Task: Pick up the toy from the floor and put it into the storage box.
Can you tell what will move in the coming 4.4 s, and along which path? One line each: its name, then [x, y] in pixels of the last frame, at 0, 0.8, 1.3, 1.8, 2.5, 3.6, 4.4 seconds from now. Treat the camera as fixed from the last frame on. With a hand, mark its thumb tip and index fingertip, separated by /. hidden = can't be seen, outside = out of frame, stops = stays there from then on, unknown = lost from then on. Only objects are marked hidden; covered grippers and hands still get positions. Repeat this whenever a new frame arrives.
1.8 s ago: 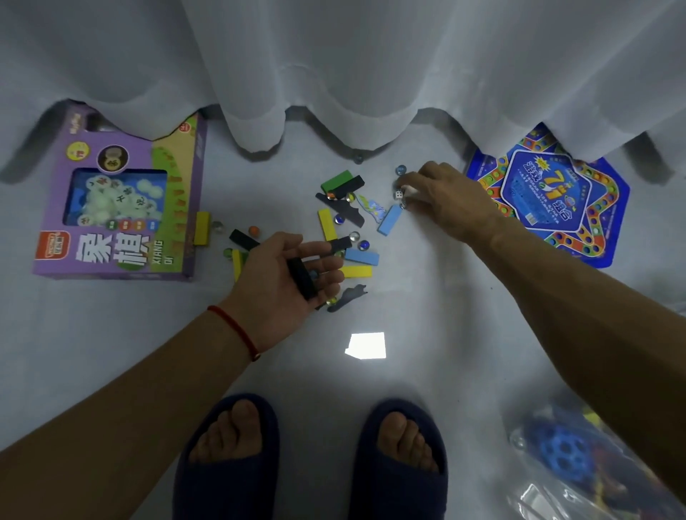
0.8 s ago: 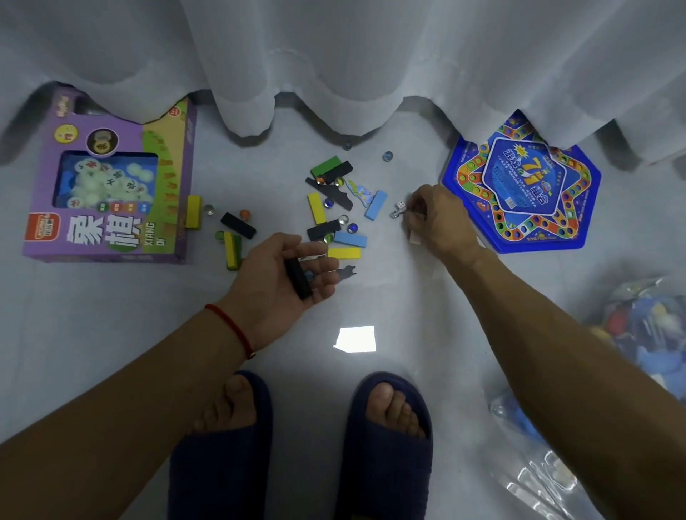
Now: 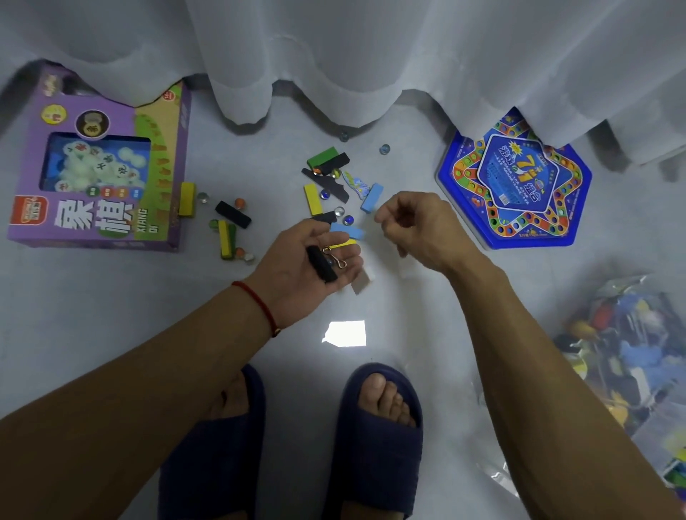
black block: [320, 264] [310, 303] [584, 382] hidden hidden hidden hidden
small metal clip: [337, 259] [322, 294] [619, 394] hidden hidden hidden hidden
green block: [322, 158] [322, 158] [322, 158] [322, 158] [322, 158] [306, 138] [244, 220]
black block: [333, 163] [333, 163] [333, 163] [333, 163] [333, 163] [311, 148] [248, 234]
light blue block: [372, 197] [372, 197] [372, 197] [372, 197] [372, 197] hidden [364, 210]
left hand: [329, 227]/[352, 241] [316, 266]/[339, 276] outside/[662, 377] outside [214, 239]/[220, 247] [235, 181]/[240, 184] [238, 197]/[268, 208]
right hand: [388, 224]/[377, 221] [360, 322]/[378, 319] [679, 412]/[637, 406] outside [389, 202]/[384, 187] [301, 149]/[312, 141] [363, 192]/[367, 184]

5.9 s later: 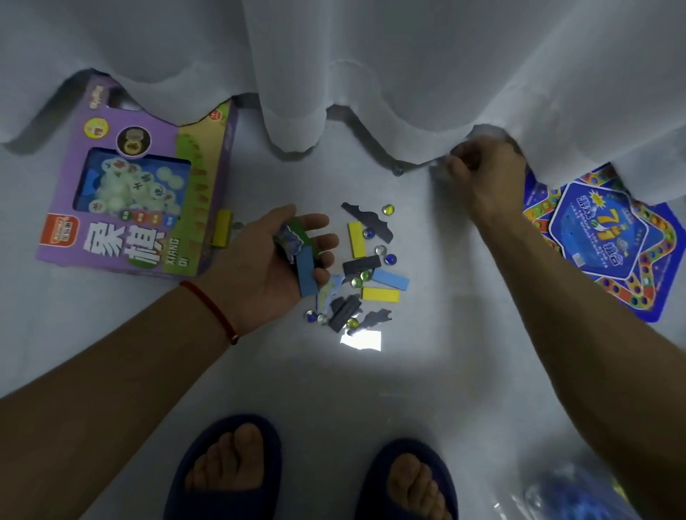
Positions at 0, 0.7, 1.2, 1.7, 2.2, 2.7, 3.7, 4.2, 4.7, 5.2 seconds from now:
green block: [295, 231] [347, 272] hidden hidden hidden hidden hidden hidden hidden hidden
black block: [287, 247] [501, 425] outside hidden hidden hidden hidden hidden hidden hidden
light blue block: [307, 271] [354, 300] outside hidden hidden hidden hidden hidden hidden hidden
black block: [266, 249] [266, 249] [266, 249] [266, 249] [266, 249] [265, 250] [299, 253] [269, 280] [238, 308] [206, 337]
yellow block: hidden hidden hidden hidden [249, 323] [257, 274] [236, 303] [177, 344] [184, 344] [184, 316]
green block: hidden hidden hidden hidden [258, 327] [251, 314] [240, 294] [199, 347] [209, 349] [201, 320]
light blue patterned flat piece: [290, 242] [332, 269] hidden hidden hidden hidden hidden hidden hidden hidden
left hand: [298, 209]/[329, 227] [352, 237]/[378, 252] unknown
right hand: [449, 158]/[449, 161] [427, 210]/[421, 204] outside outside [409, 406]/[402, 375] [287, 251]/[281, 231] [300, 257]/[287, 254] [250, 303]/[264, 272] [216, 301]/[225, 295] [186, 303]/[180, 314]

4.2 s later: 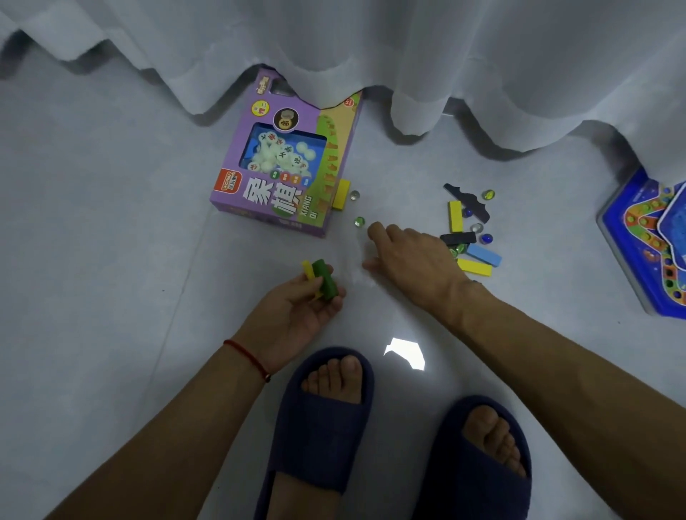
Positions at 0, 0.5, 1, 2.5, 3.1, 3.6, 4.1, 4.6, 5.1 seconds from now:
black block: [382, 236] [355, 255] [327, 275] outside hidden hidden hidden hidden hidden
yellow block: [310, 272] [311, 276] [314, 254] outside hidden hidden hidden hidden hidden
green block: [325, 279] [328, 284] [326, 260] outside hidden hidden hidden hidden hidden
yellow block: [341, 194] [341, 194] [341, 194] [341, 194] [341, 194] [341, 194] [369, 197] [397, 199] [426, 230]
yellow block: [456, 217] [456, 217] [456, 217] [456, 217] [456, 217] [456, 217] [456, 217] [465, 201] [476, 183]
dark bat-shaped piece: [467, 201] [467, 201] [467, 201] [467, 201] [467, 201] [467, 201] [467, 201] [454, 190] hidden
left hand: [321, 279]/[333, 271] [308, 250]/[341, 264] [319, 247]/[341, 244] unknown
right hand: [363, 254]/[375, 231] [344, 243]/[348, 242] [337, 231]/[328, 242] unknown

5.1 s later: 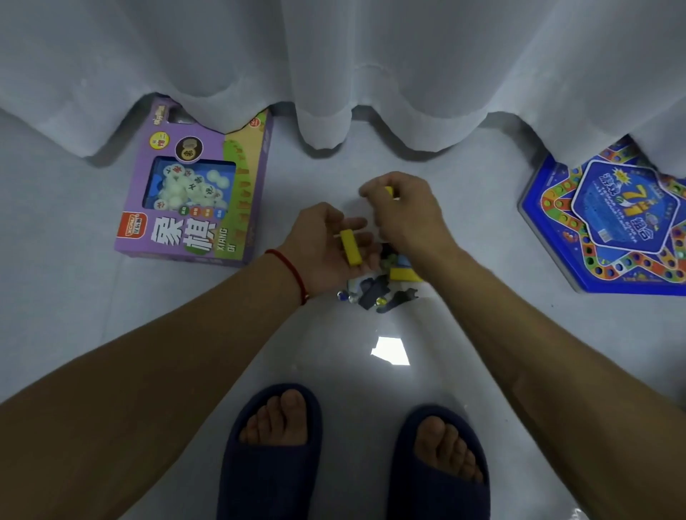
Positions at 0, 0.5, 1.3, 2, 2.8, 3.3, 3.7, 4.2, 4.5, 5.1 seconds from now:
yellow block: [350, 247] [338, 255] [316, 262] [327, 278] outside hidden hidden hidden hidden hidden
yellow block: [389, 192] [323, 256] [306, 260] [315, 273] outside hidden hidden hidden hidden hidden
yellow block: [405, 274] [405, 274] [405, 274] [405, 274] [405, 274] [405, 274] [405, 274] [410, 269] [399, 262] [303, 282]
light blue block: [414, 260] [414, 260] [414, 260] [414, 260] [414, 260] [414, 260] [414, 260] [412, 256] [411, 253] [317, 279]
yellow marble: hidden [334, 260] [325, 281] [333, 297] outside hidden hidden hidden hidden hidden
left hand: [347, 222]/[368, 224] [333, 221]/[354, 232] [307, 232]/[332, 240] [317, 245]/[344, 255] outside outside [345, 339]/[348, 329] [359, 290]/[344, 264] [351, 259]/[365, 267] [289, 248]/[323, 257]
right hand: [367, 184]/[360, 194] [380, 186]/[372, 186] [412, 246]/[423, 230] [410, 234]/[413, 232] outside unknown

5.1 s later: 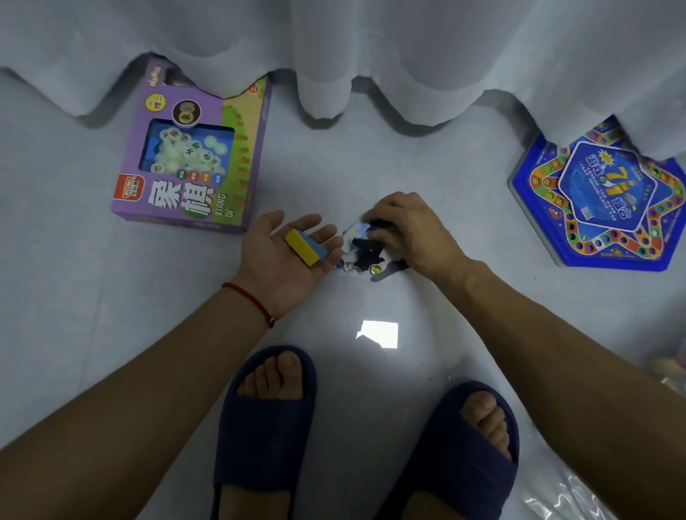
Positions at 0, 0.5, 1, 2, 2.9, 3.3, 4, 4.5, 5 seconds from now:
yellow block: [301, 248] [307, 249] [312, 256] [335, 263] outside hidden hidden hidden hidden
light blue block: [314, 246] [320, 250] [325, 256] [348, 259] outside hidden hidden hidden hidden
black block: [383, 224] hidden hidden [316, 263] outside hidden hidden hidden hidden
long gray flat piece: [389, 270] [389, 270] [389, 270] [389, 270] [389, 270] [389, 270] hidden hidden [410, 256]
wide gray flat piece: [364, 261] [364, 261] [364, 261] [364, 261] [364, 261] [364, 261] [364, 261] [374, 266] [376, 269]
left hand: [288, 214]/[322, 223] [294, 215]/[327, 226] [301, 219]/[335, 232] [330, 229]/[354, 236] unknown
right hand: [376, 228]/[368, 220] [393, 222]/[385, 215] [405, 222]/[392, 223] [402, 211]/[377, 208] outside outside [371, 288]/[379, 263] [382, 286]/[394, 288] [413, 245]/[404, 246]

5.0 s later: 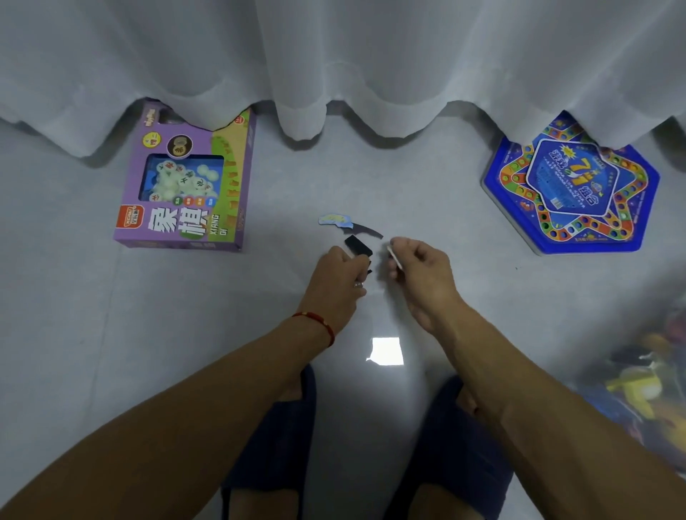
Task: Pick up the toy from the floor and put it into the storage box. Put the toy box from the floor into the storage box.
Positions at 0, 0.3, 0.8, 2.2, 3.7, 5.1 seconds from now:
purple chess box: [184, 178] [184, 178] [184, 178] [184, 178] [184, 178] [319, 250]
black block: [358, 247] [358, 247] [349, 244] [408, 282] hidden hidden
long gray flat piece: [394, 256] [380, 250] hidden [402, 305] hidden hidden
wide gray flat piece: [364, 272] [327, 269] [316, 253] hidden hidden hidden
light blue patterned flat piece: [336, 221] [336, 221] [336, 221] [365, 267] hidden hidden
left hand: [357, 290]/[356, 282] [343, 275]/[332, 273] [309, 247]/[312, 246] [354, 253]/[353, 225] [545, 277]/[526, 277] [314, 289]/[304, 276]
right hand: [395, 246]/[388, 247] [373, 225]/[367, 233] [367, 259]/[357, 247] [401, 288]/[409, 306] outside [422, 283]/[427, 274]

